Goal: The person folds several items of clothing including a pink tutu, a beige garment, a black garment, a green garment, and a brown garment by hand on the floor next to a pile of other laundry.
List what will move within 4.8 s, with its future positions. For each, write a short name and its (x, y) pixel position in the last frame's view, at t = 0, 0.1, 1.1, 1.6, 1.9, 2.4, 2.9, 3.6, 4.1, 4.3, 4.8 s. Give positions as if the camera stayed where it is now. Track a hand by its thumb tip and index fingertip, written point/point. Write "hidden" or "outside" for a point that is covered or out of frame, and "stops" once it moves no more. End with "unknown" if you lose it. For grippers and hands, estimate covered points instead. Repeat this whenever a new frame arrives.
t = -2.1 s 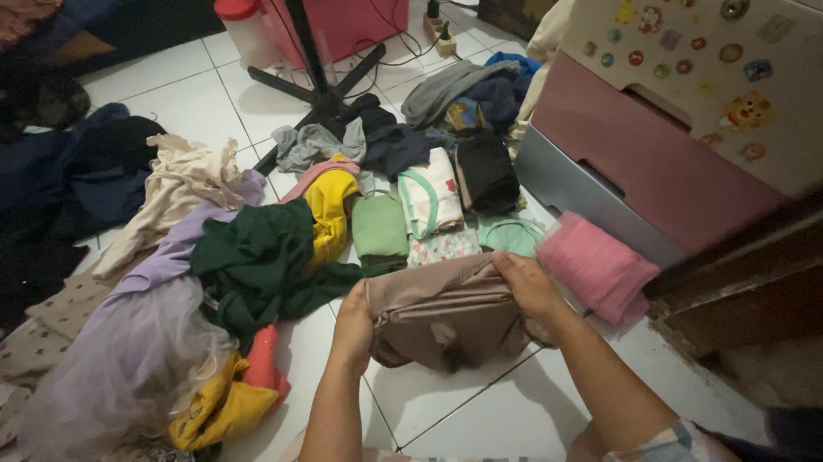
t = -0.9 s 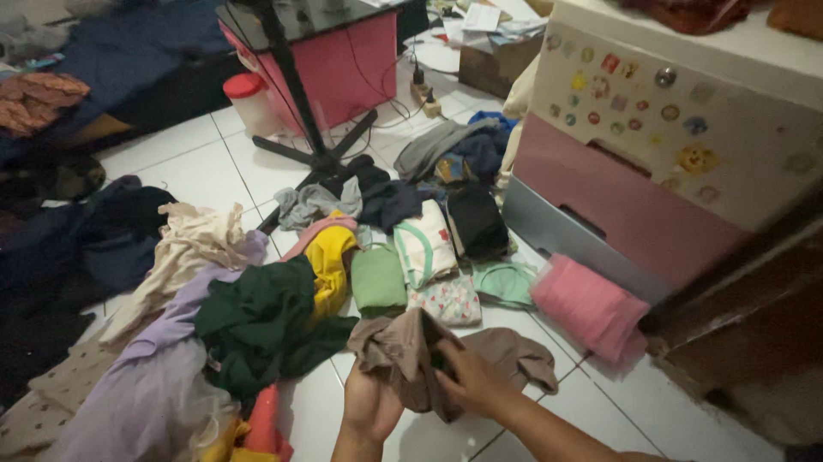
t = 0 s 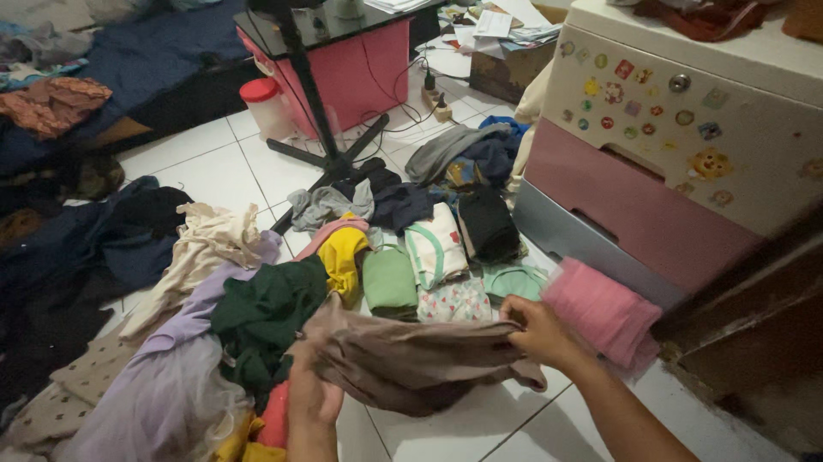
brown garment: (414, 359) (414, 359) (448, 336) (439, 354) (445, 346) (410, 371) (399, 366) (369, 350) (435, 351) (415, 380) (348, 427)
left hand: (296, 337)/(320, 313) (314, 331)/(305, 318) (299, 340)/(287, 330) (288, 342)/(277, 334) (282, 341)/(275, 336) (303, 342)/(302, 335) (302, 351)/(297, 342) (226, 355)/(212, 359) (203, 354)/(179, 358) (285, 324)/(296, 326) (252, 335)/(253, 339)
right hand: (510, 335)/(509, 325) (533, 325)/(522, 312) (603, 296)/(601, 293) (587, 295)/(590, 289) (601, 308)/(592, 298) (544, 321)/(527, 310) (414, 389)/(412, 370) (491, 291)/(483, 284) (625, 264)/(613, 274) (480, 269)/(474, 283) (465, 351)/(463, 343)

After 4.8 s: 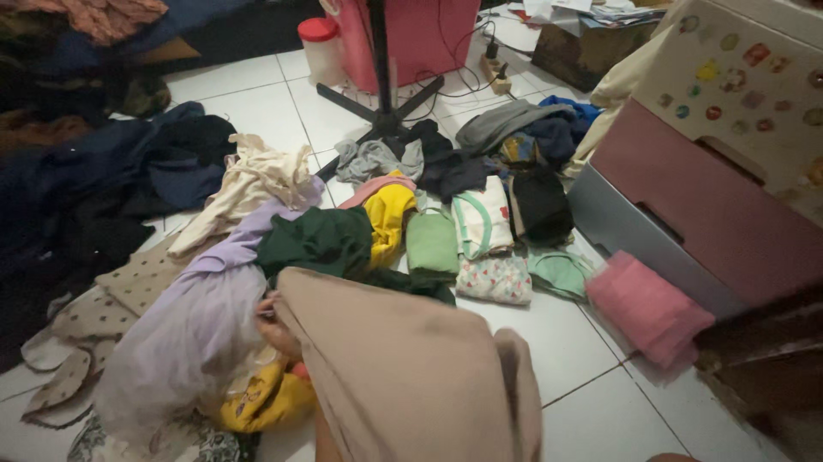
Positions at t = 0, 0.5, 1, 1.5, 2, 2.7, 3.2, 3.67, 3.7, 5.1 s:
brown garment: (411, 379) (416, 379) (435, 368) (475, 335) (570, 301) (615, 215) (713, 204) (575, 421) (574, 424) (510, 387)
left hand: (310, 276)/(311, 279) (402, 289)/(387, 296) (438, 307)/(428, 316) (471, 301)/(462, 290) (457, 269)/(473, 255) (560, 54)/(592, 33) (600, 152)/(609, 138) outside outside (468, 372)/(478, 354)
right hand: (553, 320)/(547, 312) (419, 353)/(401, 336) (440, 318)/(446, 306) (483, 251)/(486, 240) (685, 186)/(694, 176) outside outside outside outside (535, 338)/(523, 311)

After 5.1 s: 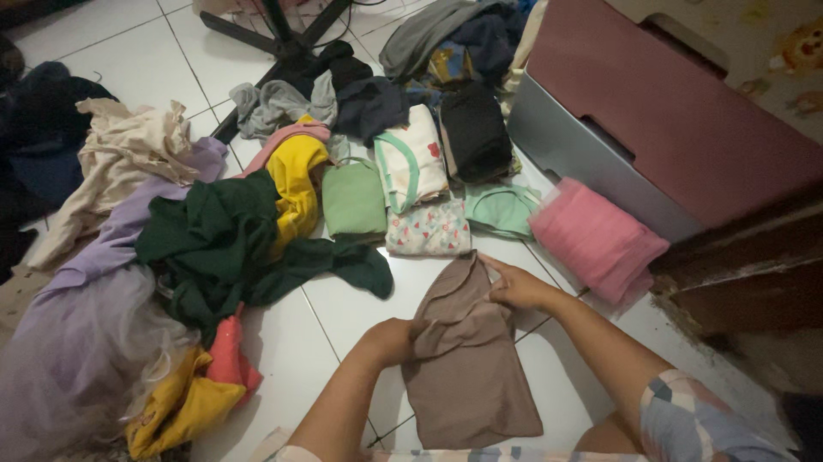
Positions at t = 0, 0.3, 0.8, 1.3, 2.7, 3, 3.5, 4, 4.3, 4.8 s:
brown garment: (465, 357) (467, 358) (478, 357) (464, 332) (500, 267) (488, 315) (493, 317) (488, 303) stops
left hand: (417, 350)/(428, 326) (417, 341)/(428, 319) (427, 322)/(442, 302) (410, 267)/(417, 259) (475, 316)/(475, 311) (475, 366)/(475, 364) (473, 347)/(469, 321) (451, 286)/(442, 271) (443, 278)/(431, 265) (457, 296)/(458, 275)
right hand: (492, 298)/(478, 269) (494, 301)/(478, 270) (519, 300)/(500, 270) (496, 252)/(489, 243) (573, 329)/(558, 315) (552, 369)/(535, 361) (540, 314)/(522, 302) (523, 279)/(519, 264) (525, 265)/(531, 253) (507, 301)/(533, 275)

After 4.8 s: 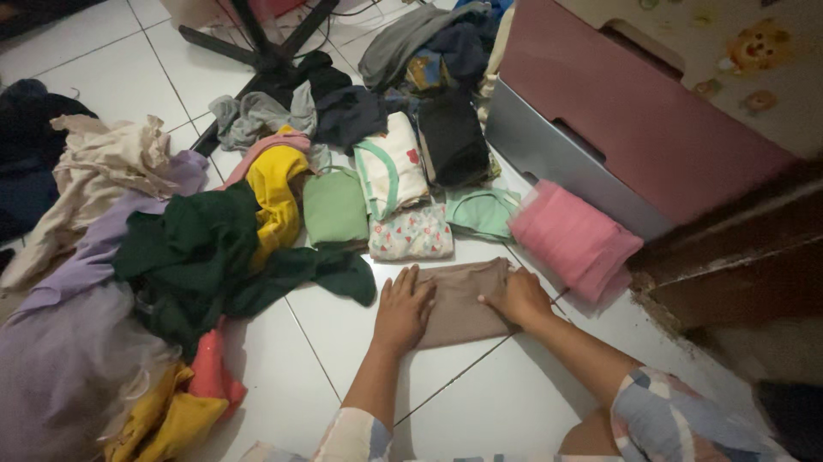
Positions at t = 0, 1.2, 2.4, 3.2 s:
brown garment: (460, 303) (436, 309) (328, 197) (317, 199)
left hand: (431, 301)/(431, 280) (416, 289)/(393, 287) (320, 207)/(291, 197) (267, 210)/(232, 192)
right hand: (482, 302)/(507, 275) (433, 296)/(434, 285) (352, 194)/(344, 176) (306, 217)/(309, 179)

